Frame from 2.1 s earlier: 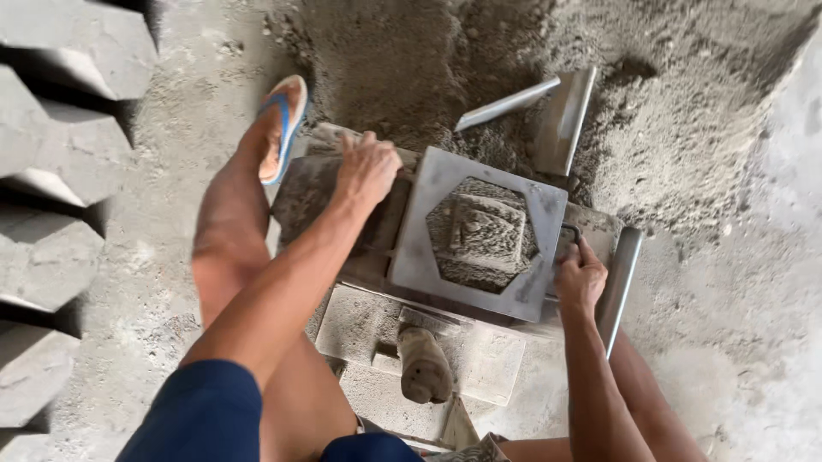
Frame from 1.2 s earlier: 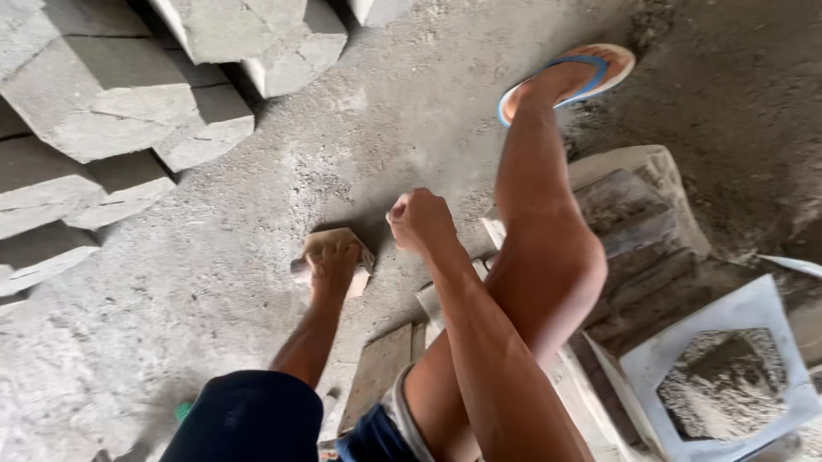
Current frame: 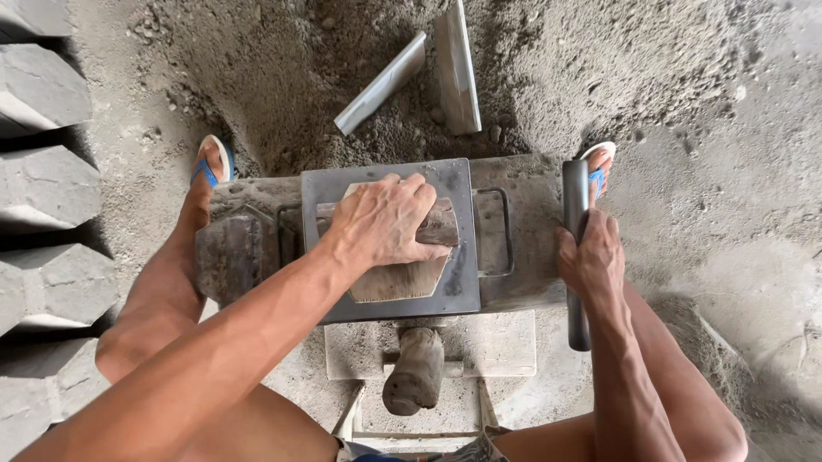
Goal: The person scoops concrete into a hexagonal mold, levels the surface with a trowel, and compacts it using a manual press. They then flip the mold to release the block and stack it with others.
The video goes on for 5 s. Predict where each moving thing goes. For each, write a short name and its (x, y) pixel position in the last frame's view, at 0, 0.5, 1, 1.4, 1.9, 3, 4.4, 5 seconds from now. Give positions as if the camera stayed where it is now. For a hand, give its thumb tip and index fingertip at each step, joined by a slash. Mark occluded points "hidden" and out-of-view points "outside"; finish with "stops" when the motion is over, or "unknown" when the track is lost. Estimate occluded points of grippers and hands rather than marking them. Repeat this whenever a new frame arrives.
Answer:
wooden hexagonal tamper: (392, 241) (346, 340) (310, 308) (301, 314) (304, 305) (350, 267) outside hidden
steel rod: (578, 254) (596, 294) (413, 265) (412, 329) (419, 307) (494, 250) stops
left hand: (444, 265)/(416, 218) (430, 288)/(403, 214) (347, 275)/(326, 243) (341, 285)/(323, 242) (345, 282)/(324, 255) (397, 279)/(378, 236) (86, 367)/(44, 360) (352, 214)/(306, 180)
right hand: (563, 242)/(584, 227) (581, 303)/(580, 223) (336, 348)/(345, 322) (369, 331)/(353, 395) (362, 324)/(365, 364) (502, 291)/(524, 269) outside (373, 256)/(366, 211)

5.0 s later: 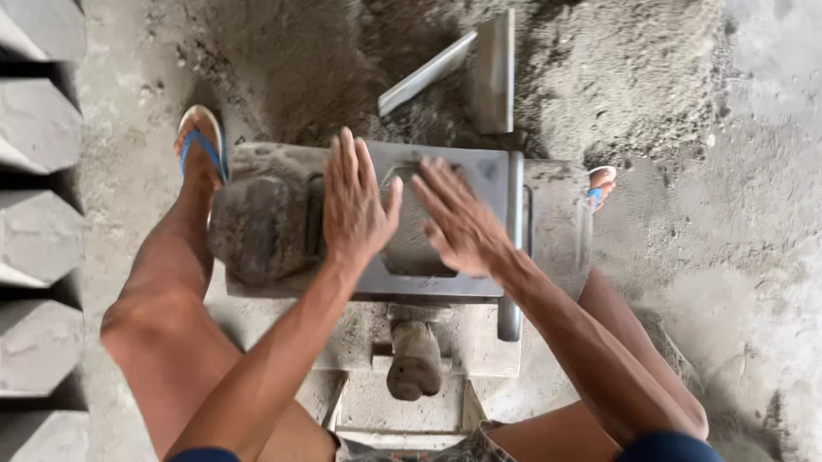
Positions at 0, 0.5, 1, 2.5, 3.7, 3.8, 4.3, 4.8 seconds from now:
flat rectangular metal trowel: hidden (724, 436) (650, 454) (512, 259) (416, 218) (431, 202) (450, 166) (445, 219)
left hand: (399, 188)/(363, 148) (782, 374)/(760, 370) outside/(776, 458) (395, 220)/(398, 192) (309, 208)/(327, 174) (326, 204)/(341, 173) (364, 199)/(369, 167) (272, 206)/(279, 161)
right hand: (423, 227)/(413, 187) (743, 416)/(745, 416) (644, 454)/(647, 456) (502, 290)/(524, 273) (421, 232)/(435, 193) (425, 211)/(451, 170) (461, 184)/(460, 169) (450, 236)/(462, 226)

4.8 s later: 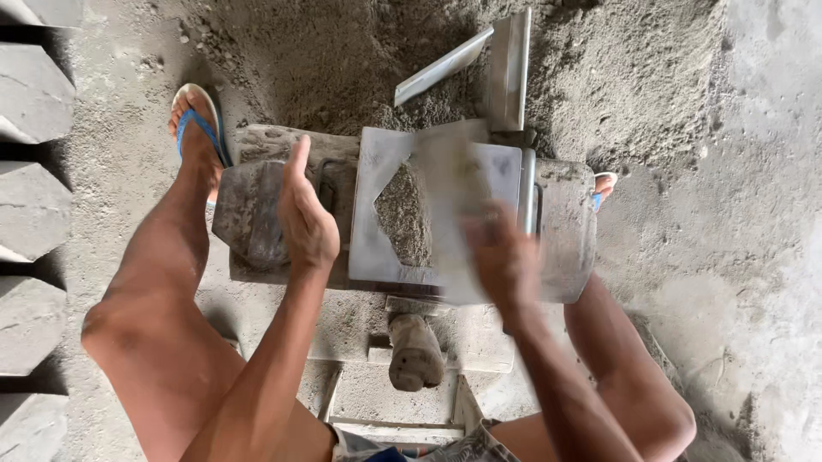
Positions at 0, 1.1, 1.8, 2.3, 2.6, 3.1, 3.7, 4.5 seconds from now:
flat rectangular metal trowel: (462, 212) (532, 233) (600, 218) (802, 459) (769, 432) hidden hidden hidden
dark hexagonal press plate with handle: (259, 214) (259, 214) (259, 214) (259, 214) (259, 214) (259, 214) (280, 221) (454, 221)
left hand: (297, 189)/(305, 145) (413, 184)/(414, 152) (540, 150)/(566, 141) (802, 440)/(779, 416) (781, 367)/(768, 356) (395, 192)/(398, 181) (310, 206)/(265, 210) (499, 251)/(483, 218)
right hand: (466, 228)/(479, 219) (542, 252)/(551, 236) (605, 251)/(612, 239) outside (740, 408)/(750, 401) (452, 222)/(439, 218) (417, 234)/(410, 224) (557, 270)/(550, 268)

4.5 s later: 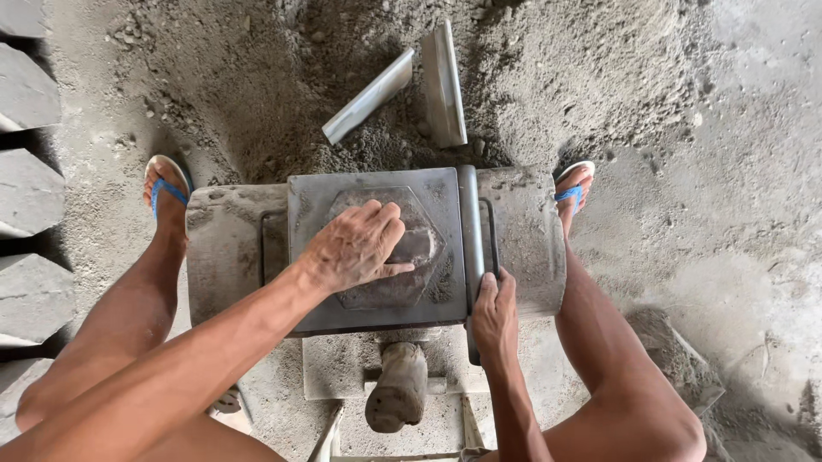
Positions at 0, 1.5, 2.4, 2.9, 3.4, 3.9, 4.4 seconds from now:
steel rod: (474, 263) (375, 243) (397, 297) (394, 297) (398, 283) (398, 309) (396, 317)
left hand: (414, 276)/(389, 245) (361, 334)/(321, 235) (369, 329)/(322, 232) (370, 329)/(325, 232) (354, 299)/(326, 230) (351, 293)/(324, 226) (354, 292)/(325, 225)
right hand: (496, 282)/(496, 279) (334, 263)/(344, 278) (363, 278)/(370, 320) (363, 291)/(380, 322) (358, 309)/(378, 309) (375, 295)/(382, 319) (375, 308)/(385, 318)

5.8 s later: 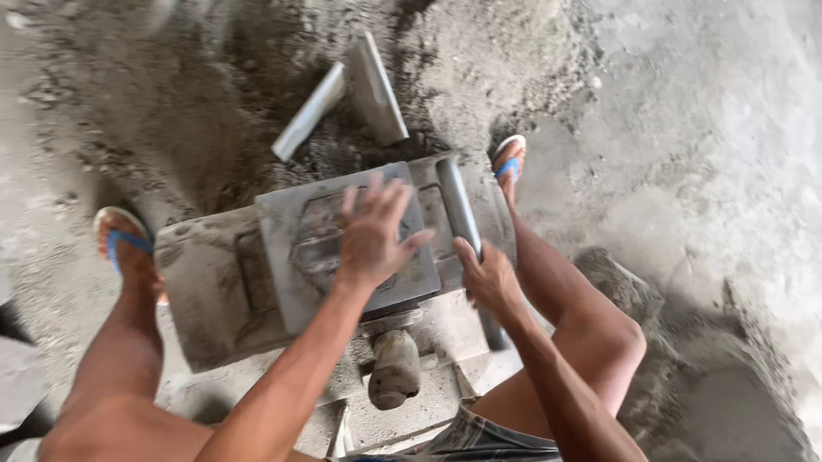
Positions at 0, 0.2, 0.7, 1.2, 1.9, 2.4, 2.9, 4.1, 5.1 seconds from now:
square metal mold with hexagonal cavity: (348, 248) (348, 248) (348, 248) (361, 280) (411, 412) (404, 352) (394, 354) stops
steel rod: (471, 253) (511, 222) stops
dark hexagonal press plate with handle: (349, 245) (349, 245) (349, 245) (359, 280) (404, 415) (391, 400) (391, 400) (248, 299) (213, 279)
left hand: (438, 246)/(412, 196) (503, 214)/(494, 189) (240, 237)/(236, 240) (247, 276)/(256, 284) (296, 404)/(305, 414) (322, 348)/(332, 360) (341, 410)/(340, 409) (218, 314)/(186, 323) (304, 403)/(349, 371)
right hand: (456, 248)/(464, 281) (495, 221)/(515, 234) (466, 203)/(472, 182) (432, 211)/(429, 206) (492, 339)/(488, 335) (473, 324)/(473, 335) (454, 416)/(452, 388) (214, 298)/(198, 297) (462, 347)/(428, 343)

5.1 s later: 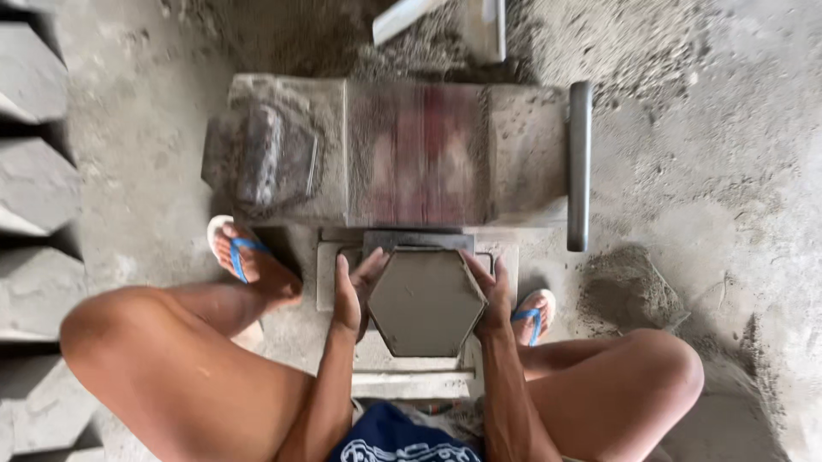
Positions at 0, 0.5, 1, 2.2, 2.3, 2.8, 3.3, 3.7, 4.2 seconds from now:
fresh hexagonal concrete block: (425, 303) (307, 100) hidden hidden hidden hidden outside outside outside
left hand: (342, 265)/(386, 256) outside unknown
right hand: (500, 267)/(464, 259) outside unknown

